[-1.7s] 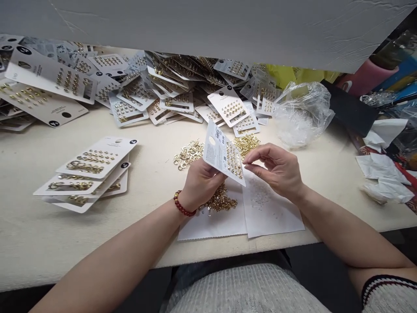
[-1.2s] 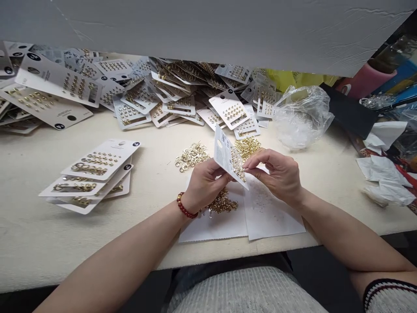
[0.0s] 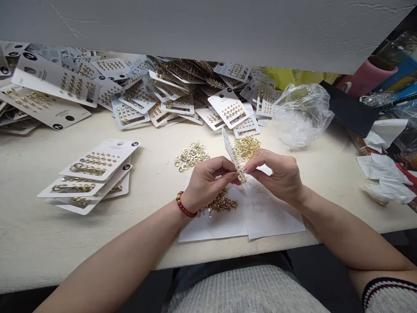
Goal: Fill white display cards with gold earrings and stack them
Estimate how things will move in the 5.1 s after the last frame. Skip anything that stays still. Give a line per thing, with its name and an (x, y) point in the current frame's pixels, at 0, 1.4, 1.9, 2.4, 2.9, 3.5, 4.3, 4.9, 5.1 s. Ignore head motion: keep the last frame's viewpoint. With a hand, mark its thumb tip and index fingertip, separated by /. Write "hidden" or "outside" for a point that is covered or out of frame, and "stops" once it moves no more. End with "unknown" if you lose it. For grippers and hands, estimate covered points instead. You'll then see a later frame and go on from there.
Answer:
white earring display card: (234, 156) (226, 157) (231, 158) (236, 147) (253, 134) (250, 138) (260, 129) (249, 138) (247, 141)
left hand: (240, 174)/(237, 177) (242, 173)/(243, 169) (241, 173)/(241, 174) (230, 167)/(229, 170) (209, 148)/(209, 152) (205, 153)/(207, 162) (231, 150)/(230, 154) (233, 156)/(236, 158) (232, 156)/(237, 159)
right hand: (249, 168)/(248, 175) (247, 170)/(246, 165) (243, 170)/(242, 168) (249, 163)/(252, 160) (263, 146)/(265, 146) (262, 145)/(264, 146) (272, 137)/(273, 138) (261, 145)/(265, 152) (260, 146)/(264, 153)

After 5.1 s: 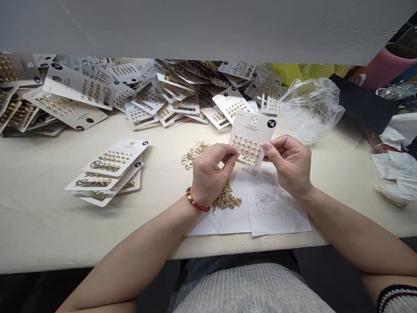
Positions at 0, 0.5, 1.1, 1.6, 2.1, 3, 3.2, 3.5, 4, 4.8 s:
white earring display card: (251, 139) (249, 143) (241, 144) (210, 142) (213, 147) (227, 155) (227, 154) (228, 155) (233, 154) (232, 161)
left hand: (235, 154)/(240, 157) (237, 156)/(240, 161) (239, 156)/(239, 155) (225, 148)/(221, 142) (229, 156)/(231, 148) (247, 162)/(243, 163) (246, 164)/(244, 161) (248, 167)/(246, 158) (249, 167)/(247, 164) (235, 157)/(242, 165)
right hand: (263, 144)/(268, 150) (258, 150)/(262, 155) (250, 169)/(250, 173) (239, 195)/(242, 198) (240, 194)/(245, 199) (251, 160)/(252, 163) (250, 160)/(251, 164) (249, 162)/(249, 166) stops

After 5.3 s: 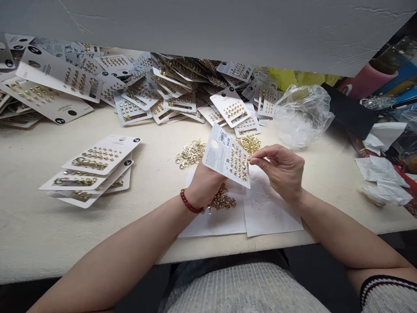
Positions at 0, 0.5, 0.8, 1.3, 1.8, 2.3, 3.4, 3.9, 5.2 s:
white earring display card: (227, 156) (228, 157) (230, 158) (230, 161) (230, 160) (232, 162) (229, 161) (231, 160) (258, 137)
left hand: (244, 166)/(239, 160) (243, 166)/(239, 155) (239, 163)/(241, 161) (222, 150)/(241, 163) (227, 152)/(240, 162) (227, 153)/(242, 165) (229, 151)/(241, 164) (230, 154)/(241, 165) (197, 155)/(195, 158)
right hand: (248, 163)/(253, 158) (248, 164)/(248, 158) (245, 164)/(251, 156) (245, 163)/(252, 155) (246, 161)/(252, 155) (246, 160)/(251, 155) (246, 161)/(251, 158) (246, 163)/(249, 159) (262, 152)/(262, 145)

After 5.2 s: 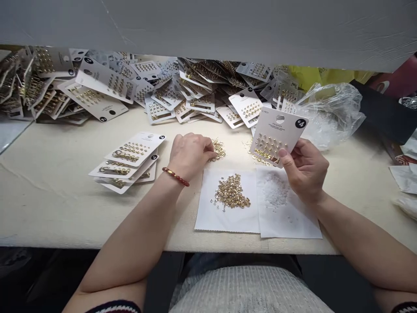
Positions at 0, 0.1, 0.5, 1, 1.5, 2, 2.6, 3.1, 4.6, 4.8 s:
white earring display card: (277, 137) (276, 137) (269, 139) (267, 144) (230, 142) (226, 143) (227, 145) (229, 148) (247, 165) (252, 171)
left hand: (214, 153)/(211, 156) (214, 154)/(212, 156) (238, 152)/(240, 151) (244, 154)/(245, 155) (249, 159)/(243, 150) (247, 160)/(236, 149) (250, 161)/(238, 151) (250, 164)/(240, 153) (249, 153)/(256, 164) (258, 161)/(258, 166)
right hand: (280, 152)/(281, 145) (279, 153)/(280, 146) (274, 150)/(274, 145) (267, 158)/(270, 150) (274, 175)/(265, 160) (247, 195)/(250, 201) (249, 182)/(253, 186) (254, 175)/(256, 180) (261, 165)/(265, 168) (260, 165)/(265, 168)

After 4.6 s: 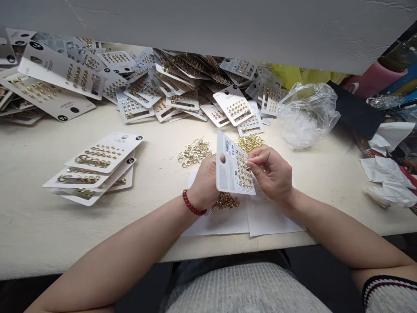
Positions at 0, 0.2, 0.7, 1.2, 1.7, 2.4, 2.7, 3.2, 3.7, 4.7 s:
white earring display card: (234, 165) (239, 171) (228, 159) (224, 162) (230, 161) (244, 160) (241, 180) (234, 165) (248, 183) (212, 150)
left hand: (234, 154)/(242, 164) (244, 162)/(245, 167) (247, 166)/(240, 162) (243, 162)/(239, 164) (248, 167)/(241, 163) (244, 169)/(245, 170) (250, 174)/(246, 171) (239, 157)/(245, 167) (246, 172)/(245, 175) (234, 157)/(227, 160)
right hand: (247, 164)/(252, 168) (246, 164)/(251, 168) (248, 164)/(248, 164) (250, 162)/(248, 164) (248, 163)/(247, 167) (246, 164)/(248, 167) (248, 163)/(248, 161) (248, 164)/(251, 159) (248, 167)/(252, 165) (257, 168)/(258, 173)

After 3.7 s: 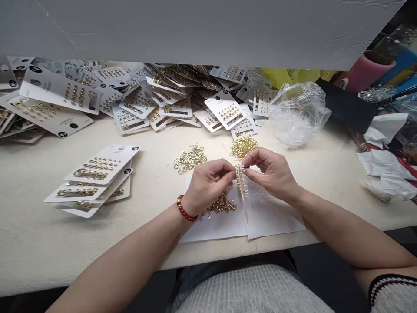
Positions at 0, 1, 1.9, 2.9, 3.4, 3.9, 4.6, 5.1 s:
white earring display card: (242, 185) (203, 156) (220, 169) (223, 169) (225, 169) (236, 165) (230, 160) (255, 154)
left hand: (239, 175)/(239, 178) (225, 161)/(220, 164) (214, 158)/(225, 169) (219, 158)/(232, 166) (226, 162)/(237, 173) (237, 169)/(236, 177) (232, 167)/(225, 174) (229, 165)/(227, 171)
right hand: (242, 170)/(245, 167) (253, 169)/(254, 175) (243, 165)/(247, 162) (243, 165)/(248, 162) (244, 167)/(246, 165) (242, 169)/(242, 169) (247, 184)/(253, 185) (247, 160)/(249, 159)

